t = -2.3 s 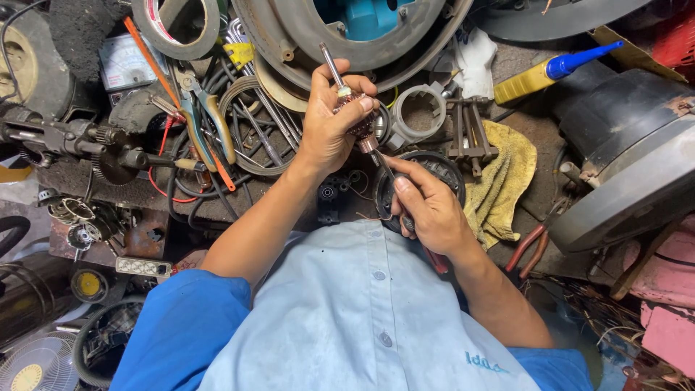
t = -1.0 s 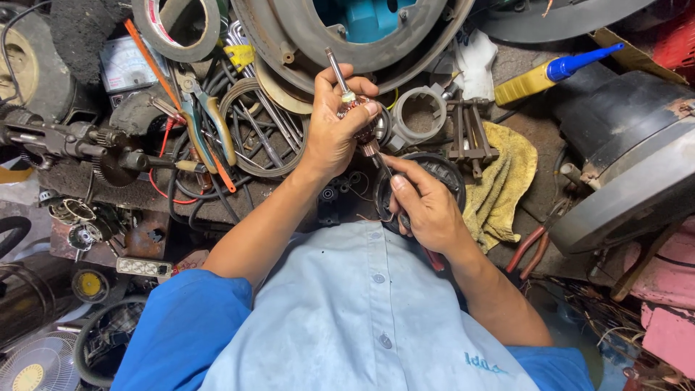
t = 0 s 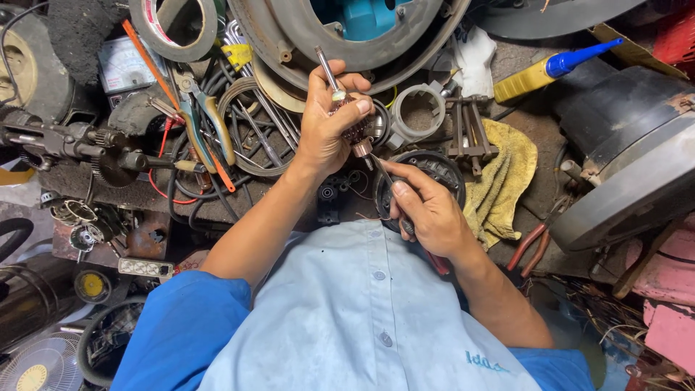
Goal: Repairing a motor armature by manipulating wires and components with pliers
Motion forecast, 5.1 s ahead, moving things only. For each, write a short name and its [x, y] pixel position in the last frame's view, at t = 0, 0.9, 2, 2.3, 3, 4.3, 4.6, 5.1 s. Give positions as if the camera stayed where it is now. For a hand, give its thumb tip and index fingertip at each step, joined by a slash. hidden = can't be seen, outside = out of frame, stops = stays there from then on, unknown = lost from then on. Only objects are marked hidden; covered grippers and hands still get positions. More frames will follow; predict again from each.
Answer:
left hand: [364, 104]/[341, 70] [367, 104]/[342, 72] [359, 100]/[334, 71] [360, 104]/[341, 70] [360, 106]/[339, 71] [360, 106]/[339, 72] [350, 101]/[329, 69] [361, 95]/[334, 68]

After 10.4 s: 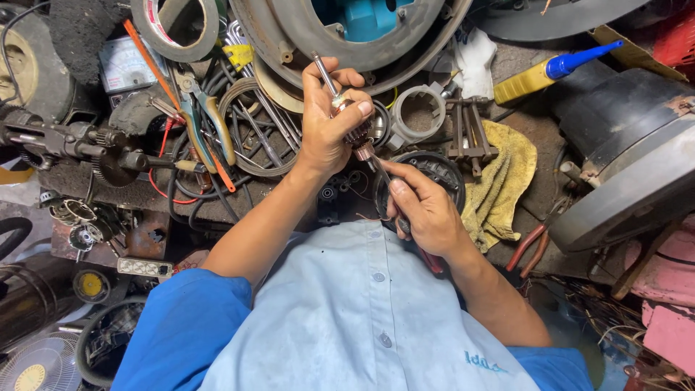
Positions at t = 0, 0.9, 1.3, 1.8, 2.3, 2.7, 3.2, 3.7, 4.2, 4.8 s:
left hand: [363, 106]/[335, 68] [362, 105]/[332, 67] [360, 98]/[333, 68] [362, 102]/[335, 70] [363, 104]/[337, 71] [361, 101]/[335, 70] [363, 101]/[335, 69] [362, 102]/[333, 72] [366, 104]/[337, 72] [359, 91]/[332, 69]

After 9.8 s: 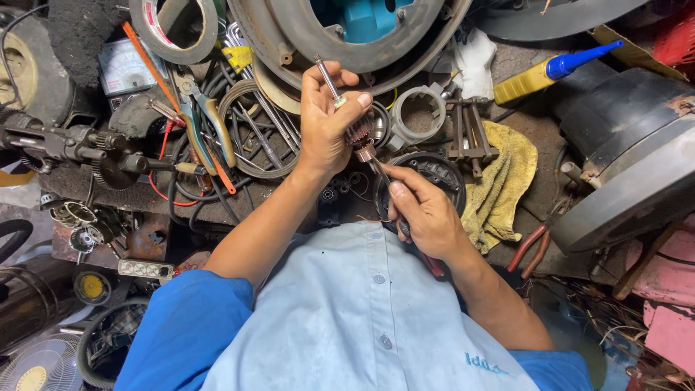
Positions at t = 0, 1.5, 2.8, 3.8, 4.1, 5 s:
copper-wound motor armature: [351, 123] [351, 125] [347, 125] [350, 127] [343, 123] [371, 137]
red-handled long-nose pliers: [406, 217] [407, 218] [408, 225] [410, 224] [422, 215] [445, 200]
left hand: [364, 98]/[336, 71] [362, 103]/[340, 71] [355, 105]/[340, 67] [359, 107]/[343, 69] [349, 101]/[334, 63] [385, 152]/[383, 75]
right hand: [394, 186]/[380, 167] [396, 186]/[379, 167] [397, 194]/[382, 176] [398, 189]/[379, 175] [413, 196]/[400, 166] [399, 194]/[431, 187]

